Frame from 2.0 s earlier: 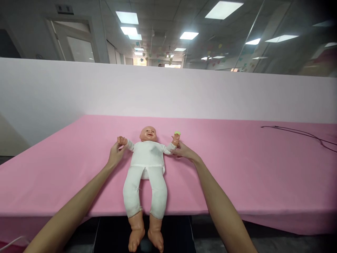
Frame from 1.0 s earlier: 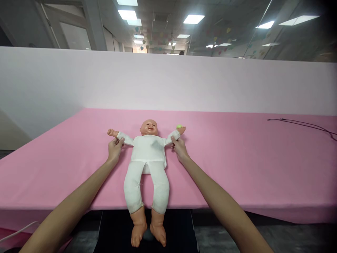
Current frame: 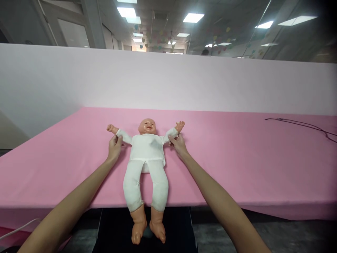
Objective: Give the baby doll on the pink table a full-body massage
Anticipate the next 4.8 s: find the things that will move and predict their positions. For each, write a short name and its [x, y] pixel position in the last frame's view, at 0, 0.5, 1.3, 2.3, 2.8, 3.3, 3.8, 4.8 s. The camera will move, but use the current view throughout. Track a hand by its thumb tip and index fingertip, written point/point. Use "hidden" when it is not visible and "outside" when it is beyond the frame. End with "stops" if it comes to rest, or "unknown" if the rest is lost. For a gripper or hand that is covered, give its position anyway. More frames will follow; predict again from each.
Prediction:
left hand: [123, 135]/[124, 138] [130, 140]/[132, 137] [132, 143]/[137, 141] [124, 136]/[125, 137] [133, 144]/[138, 142] [121, 136]/[119, 139] [133, 143]/[137, 141] [127, 139]/[128, 138]
right hand: [168, 136]/[171, 133] [163, 143]/[160, 139] [162, 146]/[158, 141] [165, 139]/[165, 137] [162, 147]/[158, 143] [168, 136]/[169, 138] [163, 147]/[157, 142] [165, 142]/[162, 140]

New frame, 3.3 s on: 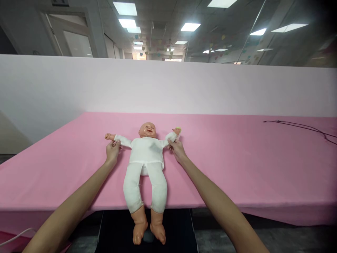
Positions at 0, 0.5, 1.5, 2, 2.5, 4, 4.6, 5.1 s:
left hand: [121, 139]/[120, 142] [133, 147]/[137, 144] [127, 142]/[128, 141] [130, 145]/[133, 143] [121, 140]/[120, 141] [116, 143]/[112, 146] [167, 122]/[171, 128] [170, 121]/[178, 126]
right hand: [167, 139]/[168, 141] [162, 149]/[156, 145] [164, 145]/[161, 142] [161, 147]/[159, 144] [166, 140]/[166, 142] [181, 141]/[183, 142] [178, 136]/[181, 128] [171, 136]/[172, 126]

